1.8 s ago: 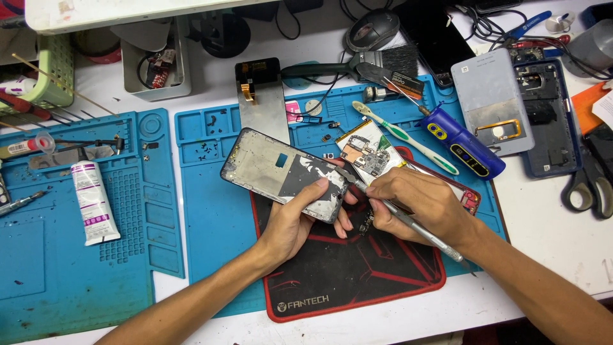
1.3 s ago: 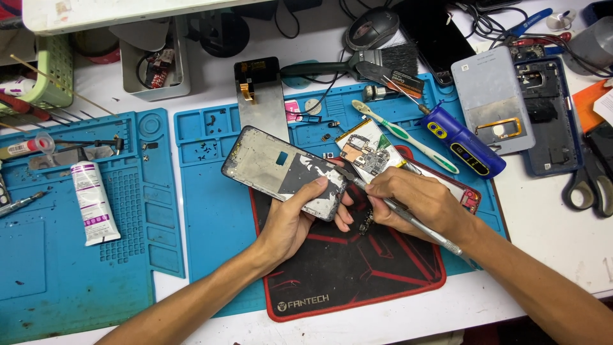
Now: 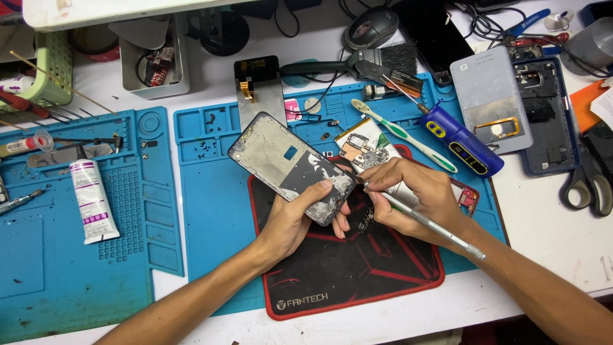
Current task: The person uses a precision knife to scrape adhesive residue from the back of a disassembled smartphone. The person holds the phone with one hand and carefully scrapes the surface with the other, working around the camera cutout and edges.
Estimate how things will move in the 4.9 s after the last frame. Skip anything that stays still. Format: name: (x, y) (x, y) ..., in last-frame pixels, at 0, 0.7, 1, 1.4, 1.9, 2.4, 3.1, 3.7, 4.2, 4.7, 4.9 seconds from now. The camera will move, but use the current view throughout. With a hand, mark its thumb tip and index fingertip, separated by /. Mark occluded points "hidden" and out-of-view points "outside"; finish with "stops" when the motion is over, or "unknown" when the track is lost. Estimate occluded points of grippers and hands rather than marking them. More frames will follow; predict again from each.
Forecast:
gray smartphone frame: (292, 170) (292, 171) (291, 172) (296, 175) (296, 175) (295, 174) (297, 174) (297, 175) (301, 177) stops
silver precision knife: (421, 219) (420, 222) (416, 223) (409, 221) (410, 223) (412, 227) (412, 225) (407, 224) (408, 224) (415, 229) (405, 224)
left hand: (330, 183)/(342, 201) (331, 186)/(342, 203) (331, 185)/(344, 203) (335, 188)/(346, 206) (335, 191)/(346, 208) (333, 191)/(343, 206) (335, 190)/(345, 206) (334, 190)/(345, 207) (340, 195)/(350, 215) (340, 195)/(349, 216) (343, 198)/(350, 222)
right hand: (371, 191)/(374, 190) (370, 193)/(372, 194) (367, 192)/(370, 195) (361, 191)/(367, 195) (362, 194)/(370, 199) (363, 196)/(371, 202) (363, 195)/(373, 201) (361, 195)/(371, 198) (360, 194)/(371, 197) (361, 197)/(370, 201) (358, 192)/(370, 198)

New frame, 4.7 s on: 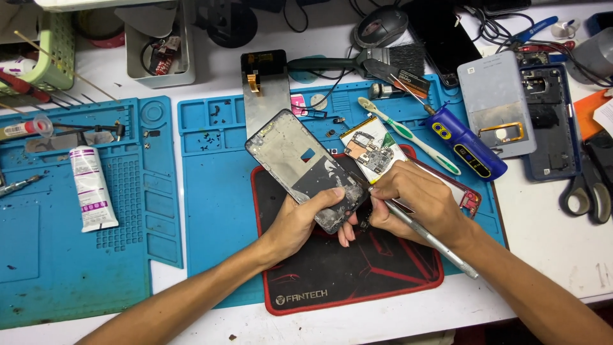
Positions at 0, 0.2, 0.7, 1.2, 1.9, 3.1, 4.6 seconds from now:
silver precision knife: (420, 229) (410, 223) (405, 217) (406, 222) (402, 223) (401, 216) (409, 232)
left hand: (345, 192)/(353, 214) (348, 195)/(354, 219) (351, 195)/(357, 222) (346, 191)/(354, 215) (349, 195)/(356, 220) (353, 200)/(359, 227) (332, 172)/(328, 156)
right hand: (366, 194)/(376, 200) (364, 190)/(375, 196) (363, 187)/(371, 192) (363, 191)/(371, 195) (362, 189)/(369, 195) (361, 185)/(364, 188) (370, 198)/(374, 202)

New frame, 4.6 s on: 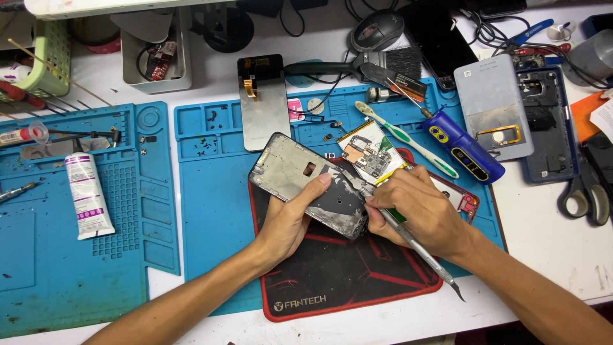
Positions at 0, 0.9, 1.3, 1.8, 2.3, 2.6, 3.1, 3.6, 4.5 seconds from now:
gray smartphone frame: (311, 186) (314, 191) (317, 193) (321, 196) (323, 198) (325, 199) (327, 199) (321, 195) (315, 195)
silver precision knife: (407, 237) (405, 235) (406, 235) (401, 233) (402, 235) (400, 232) (405, 235) (426, 217) (414, 228)
left hand: (330, 177)/(325, 161) (335, 183)/(333, 163) (337, 186)/(337, 168) (339, 191)/(340, 173) (339, 193)/(340, 178) (343, 195)/(342, 179) (346, 195)/(340, 178) (338, 192)/(338, 177) (335, 186)/(339, 177)
right hand: (368, 203)/(372, 207) (368, 204)/(375, 213) (367, 202)/(375, 211) (362, 201)/(373, 210) (364, 201)/(373, 210) (363, 200)/(371, 209) (366, 203)/(374, 212) (373, 187)/(377, 181) (364, 197)/(367, 200)

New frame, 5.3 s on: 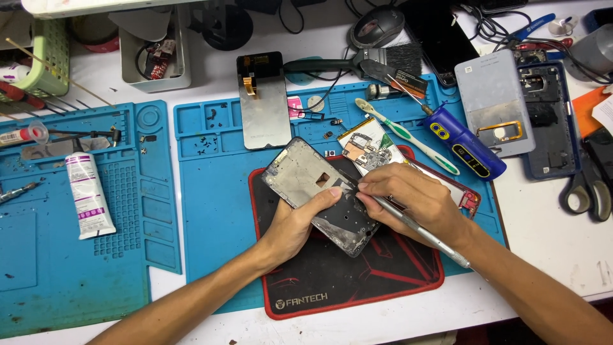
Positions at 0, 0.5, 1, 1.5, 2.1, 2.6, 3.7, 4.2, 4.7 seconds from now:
gray smartphone frame: (322, 196) (314, 187) (313, 187) (317, 190) (319, 195) (327, 198) (346, 212) (329, 200) (328, 201)
silver precision knife: (410, 223) (413, 240) (415, 236) (412, 233) (411, 235) (401, 232) (395, 227) (419, 220) (415, 225)
left hand: (341, 189)/(345, 180) (330, 178)/(334, 165) (329, 178)/(334, 166) (334, 182)/(340, 168) (338, 187)/(345, 176) (344, 189)/(352, 184) (363, 209)/(370, 201) (348, 196)/(354, 188) (347, 194)/(355, 184)
right hand: (360, 192)/(364, 195) (367, 202)/(373, 209) (369, 199)/(375, 207) (366, 198)/(374, 207) (366, 199)/(374, 208) (360, 195)/(365, 203) (355, 189)/(360, 195) (364, 187)/(368, 187) (363, 193)/(369, 194)

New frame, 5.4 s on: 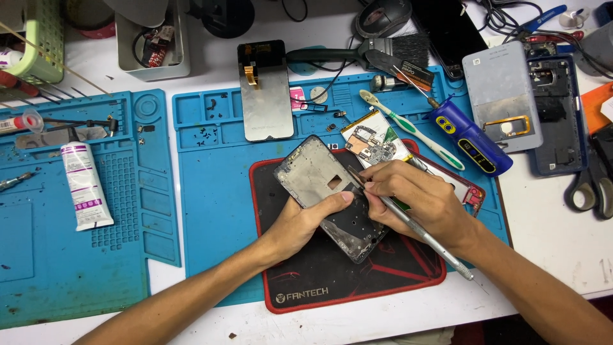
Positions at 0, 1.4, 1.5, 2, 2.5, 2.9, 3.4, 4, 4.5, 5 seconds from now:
left hand: (354, 192)/(359, 185) (351, 199)/(355, 197) (350, 197)/(355, 195) (355, 201)/(356, 196) (360, 204)/(362, 197) (355, 203)/(357, 198) (352, 204)/(353, 197) (354, 199)/(356, 192) (333, 173)/(347, 176) (328, 171)/(341, 179)

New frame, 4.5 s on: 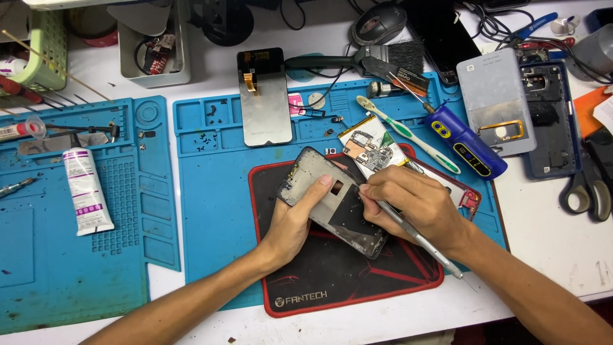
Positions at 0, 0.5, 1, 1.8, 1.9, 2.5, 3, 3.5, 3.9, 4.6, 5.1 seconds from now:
gray smartphone frame: (335, 203) (333, 205) (331, 207) (334, 212) (332, 210) (331, 209) (332, 210) (334, 213) (342, 222) (342, 218) (335, 215)
silver precision knife: (407, 227) (416, 234) (420, 236) (412, 229) (426, 243) (419, 237) (419, 239) (417, 243) (413, 240) (408, 231) (442, 221)
left hand: (331, 177)/(345, 180) (327, 175)/(340, 183) (325, 173)/(335, 181) (325, 180)/(333, 187) (327, 175)/(335, 182) (328, 176)/(335, 180) (328, 176)/(334, 180) (331, 177)/(338, 184) (339, 194)/(344, 201) (337, 190)/(343, 198) (333, 178)/(337, 178)
right hand: (364, 194)/(371, 201) (366, 197)/(375, 208) (368, 199)/(379, 210) (364, 197)/(373, 208) (369, 204)/(382, 215) (367, 201)/(379, 210) (368, 202)/(378, 213) (365, 203)/(376, 214) (360, 198)/(366, 206) (362, 195)/(370, 202) (389, 179)/(394, 176)

